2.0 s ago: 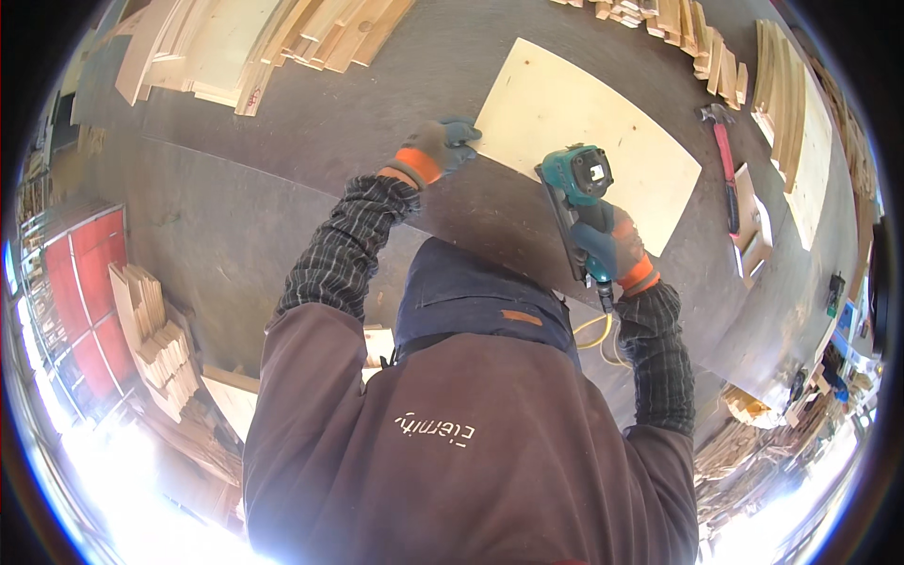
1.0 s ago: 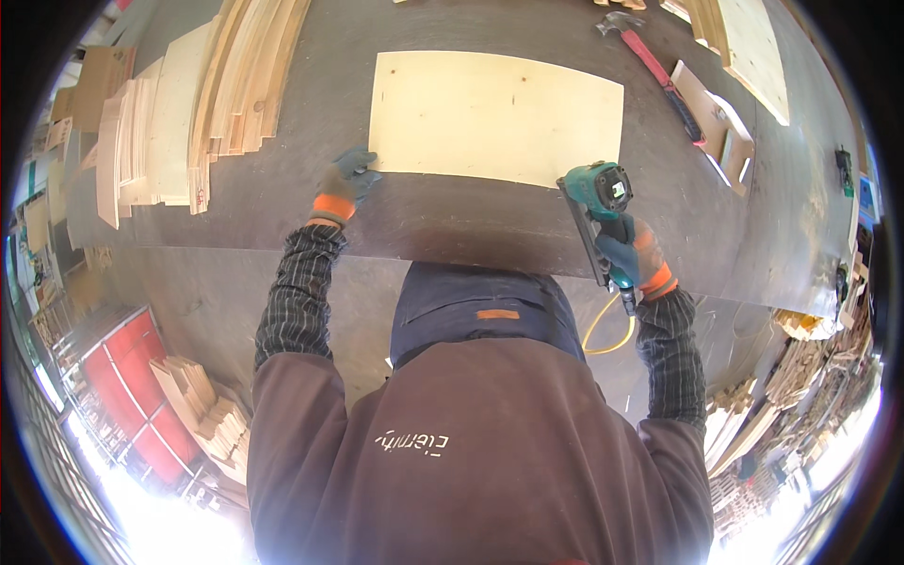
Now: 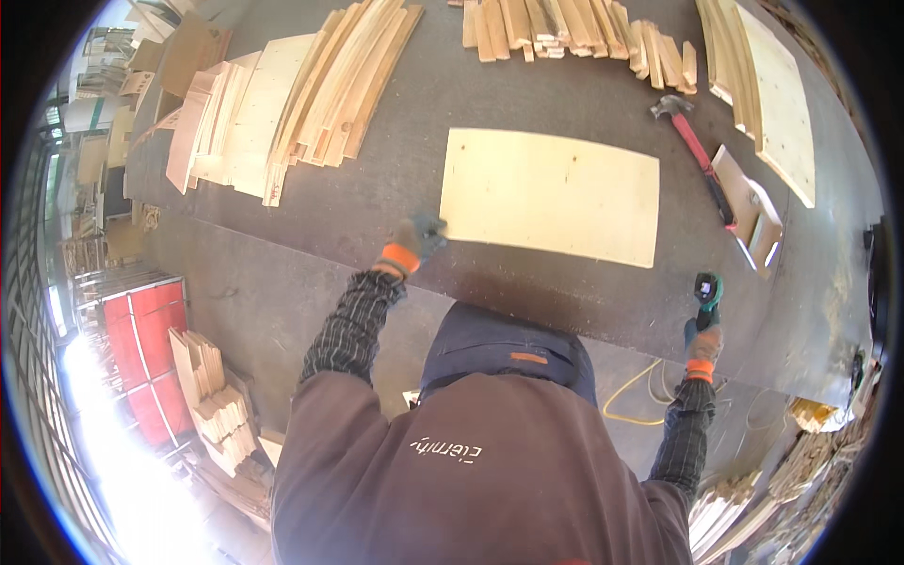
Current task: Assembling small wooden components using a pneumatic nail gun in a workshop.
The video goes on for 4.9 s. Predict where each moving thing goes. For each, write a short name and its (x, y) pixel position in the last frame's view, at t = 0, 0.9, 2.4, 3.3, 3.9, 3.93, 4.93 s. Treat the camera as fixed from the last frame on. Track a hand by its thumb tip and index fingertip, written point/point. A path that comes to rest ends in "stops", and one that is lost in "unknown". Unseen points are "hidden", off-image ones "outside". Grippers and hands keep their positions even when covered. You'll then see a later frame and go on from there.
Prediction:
pale rectangular plywood panel: (552, 192) (552, 192) (552, 192) (560, 185) (562, 206) (561, 210) (553, 235)
teal pneumatic nail gun: (706, 299) (696, 322) (700, 305) (618, 254) (598, 270) (601, 276) (578, 296)
short wooden strip: (483, 32) (495, 31) (431, 133) (441, 176) (442, 206) (439, 209) (436, 236)
left hand: (442, 239)/(444, 224) (497, 56)/(488, 52) (440, 161)/(451, 147) (431, 194)/(463, 190) (444, 224)/(478, 224) (443, 230)/(479, 230) (450, 272)/(478, 263)
right hand: (696, 318)/(705, 311) (688, 340)/(687, 343) (693, 327)/(691, 326) (604, 285)/(609, 268) (586, 308)/(587, 309) (588, 313)/(589, 313) (582, 332)/(567, 312)

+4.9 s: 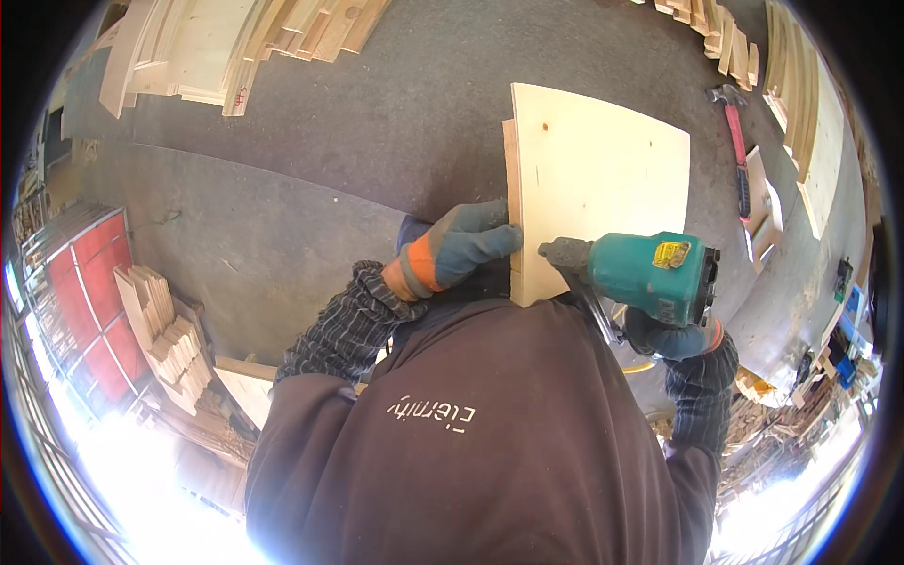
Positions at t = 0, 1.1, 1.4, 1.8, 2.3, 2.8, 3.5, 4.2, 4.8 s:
pale rectangular plywood panel: (600, 191) (607, 210) (608, 213) (611, 201) (604, 205) (605, 206) (617, 190) (615, 182) (614, 171)
teal pneumatic nail gun: (646, 280) (631, 296) (631, 296) (673, 265) (664, 196) (660, 193) (649, 229) (636, 238) (641, 218)
short wooden strip: (511, 184) (518, 199) (518, 201) (523, 196) (538, 195) (529, 195) (530, 183) (525, 174) (521, 170)
left hand: (523, 233)/(538, 218) (529, 250)/(544, 237) (531, 253)/(545, 238) (538, 228)/(555, 221) (554, 208)/(565, 205) (566, 252)/(560, 214) (561, 240)/(554, 215) (544, 254)/(545, 215) (540, 245)/(540, 211)
right hand: (643, 316)/(634, 295) (635, 337)/(620, 313) (628, 336)/(615, 314) (667, 323)/(655, 287) (677, 276)/(656, 265) (672, 263)/(659, 261) (661, 299)/(633, 266) (648, 303)/(619, 266) (652, 288)/(618, 247)

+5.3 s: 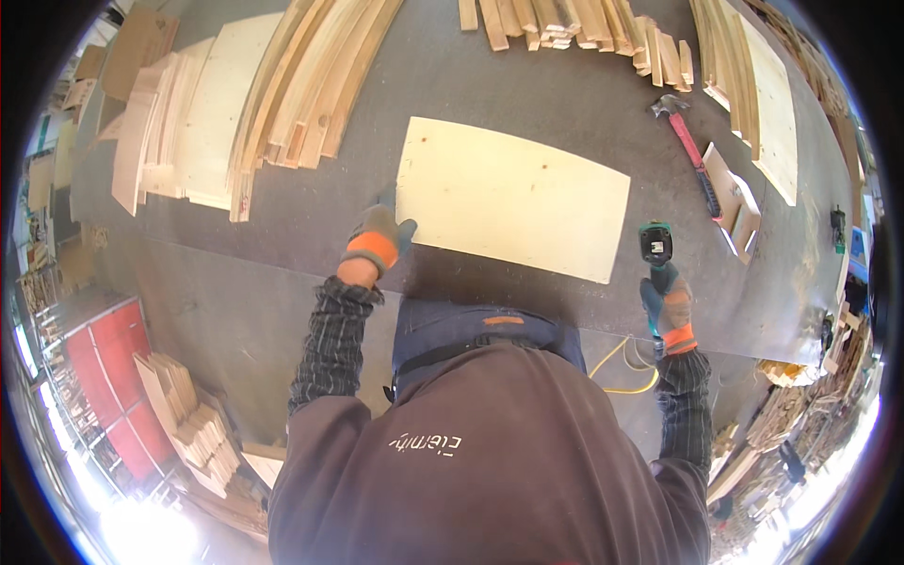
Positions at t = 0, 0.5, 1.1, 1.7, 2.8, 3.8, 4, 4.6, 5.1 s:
pale rectangular plywood panel: (514, 195) (476, 151) (476, 151) (476, 151) (476, 151) (592, 269) (610, 286) (617, 292) (622, 297)
teal pneumatic nail gun: (655, 254) (668, 240) (678, 228) (674, 260) (686, 258) stops
short wooden strip with dark edge: hidden hidden hidden (572, 0) (636, 226) (644, 280) (657, 293) (658, 299) (660, 305)
left hand: (417, 221)/(410, 199) (698, 441)/(723, 410) (733, 264)/(728, 246) (593, 25)/(560, 17) (610, 267)/(601, 242) (660, 233)/(641, 221) (693, 262)/(667, 244) (681, 263)/(660, 242) (684, 270)/(665, 250)
right hand: (649, 280)/(651, 264) (656, 275)/(668, 258) (653, 259)/(667, 240) (660, 274)/(688, 262) (645, 246)/(621, 230) (644, 316)/(625, 305) (654, 332)/(632, 312) stops

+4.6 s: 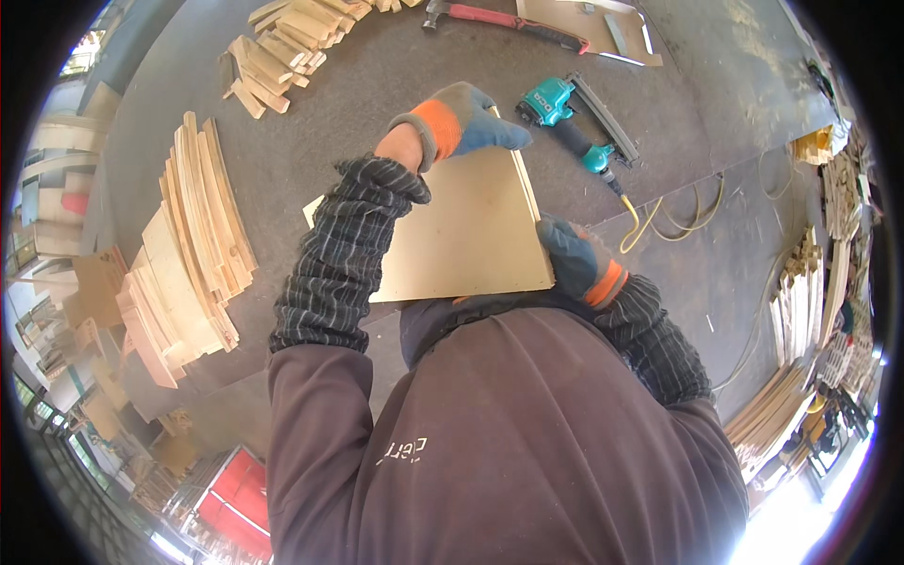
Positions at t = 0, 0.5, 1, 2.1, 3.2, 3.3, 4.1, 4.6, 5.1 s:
pale rectangular plywood panel: (452, 223) (449, 228) (444, 226) (444, 229) (427, 214) (427, 212) (411, 187) (404, 203) (406, 208)
teal pneumatic nail gun: (566, 119) (566, 119) (566, 119) (566, 119) (566, 119) (566, 119) (570, 118) (544, 178) (532, 198)
left hand: (520, 135)/(491, 135) (525, 140)/(494, 139) (528, 143)/(496, 147) (531, 148)/(500, 150) (498, 152)/(496, 143) (498, 146)/(498, 135) (452, 113)/(445, 109) (445, 135)/(431, 123) (452, 133)/(443, 122)
right hand: (542, 229)/(515, 233) (544, 230)/(515, 228) (533, 245)/(519, 227) (541, 260)/(518, 244) (533, 242)/(518, 225) (532, 241)/(518, 224) (569, 149)/(587, 108) (555, 215)/(551, 207) (541, 231)/(542, 223)

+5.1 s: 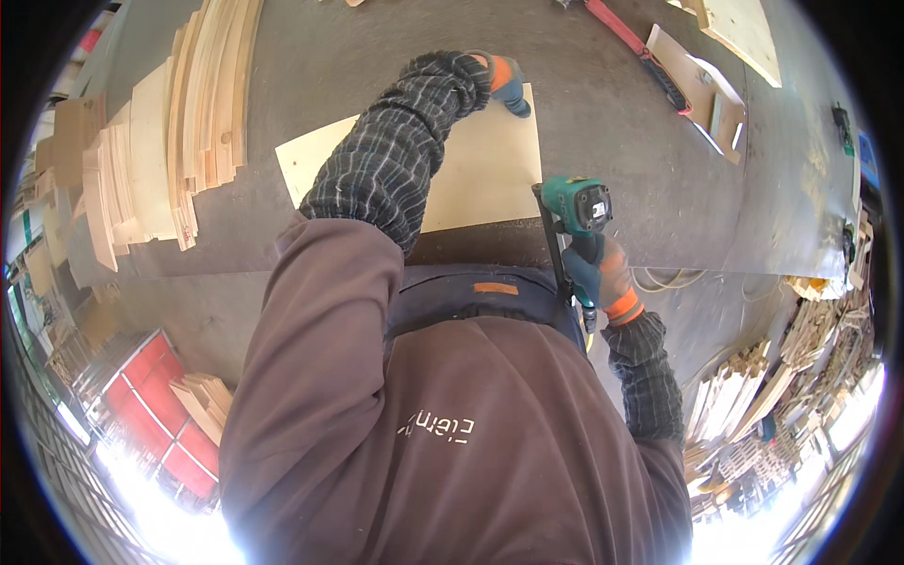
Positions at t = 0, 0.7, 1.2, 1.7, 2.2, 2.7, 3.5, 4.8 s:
teal pneumatic nail gun: (575, 220) (576, 219) (578, 194) (574, 161) (576, 150) (569, 136) (573, 170) (641, 192)
left hand: (521, 112)/(513, 95) (523, 112)/(513, 97) (520, 111)/(510, 97) (525, 115)/(515, 97) (525, 108)/(523, 98) (522, 98)/(531, 87) (523, 96)/(533, 85) (509, 85)/(513, 66)
right hand: (571, 258)/(572, 248) (569, 254)/(567, 244) (575, 228)/(569, 214) (571, 197)/(565, 182) (574, 183)/(571, 179) (567, 166)/(565, 167) (570, 199)/(565, 192) (632, 220)/(637, 201)

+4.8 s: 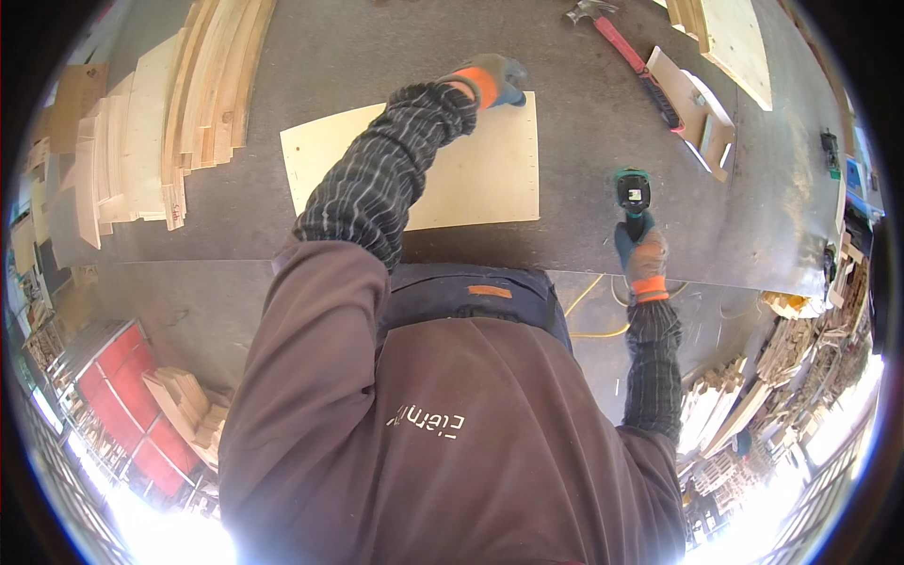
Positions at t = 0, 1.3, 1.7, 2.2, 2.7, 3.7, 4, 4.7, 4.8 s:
pale rectangular plywood panel: (435, 167) (427, 189) (428, 195) (470, 212) (461, 190) (461, 192) (458, 193) (452, 201) (452, 201)
teal pneumatic nail gun: (633, 202) (655, 207) stops
long wooden slat: hidden hidden hidden hidden (236, 78) (223, 65) (246, 34) (446, 132) (445, 131)
long wooden slat: hidden (258, 58) (258, 58) (258, 58) (258, 58) (258, 58) (269, 29) (277, 35) (277, 35)
left hand: (513, 92)/(518, 75) (424, 249)/(431, 237) (433, 259)/(434, 246) (451, 208)/(450, 199) (273, 157)/(254, 160) (216, 135)/(199, 137) (242, 136)/(230, 125) (320, 141)/(333, 122) (320, 143)/(333, 124)
right hand: (622, 229)/(627, 211) (553, 217)/(560, 183) (558, 222)/(561, 192) (596, 211)/(602, 189) (593, 190)/(599, 180) (570, 226)/(575, 211) (567, 227)/(575, 212) (586, 155)/(597, 133) (575, 149)/(582, 129)

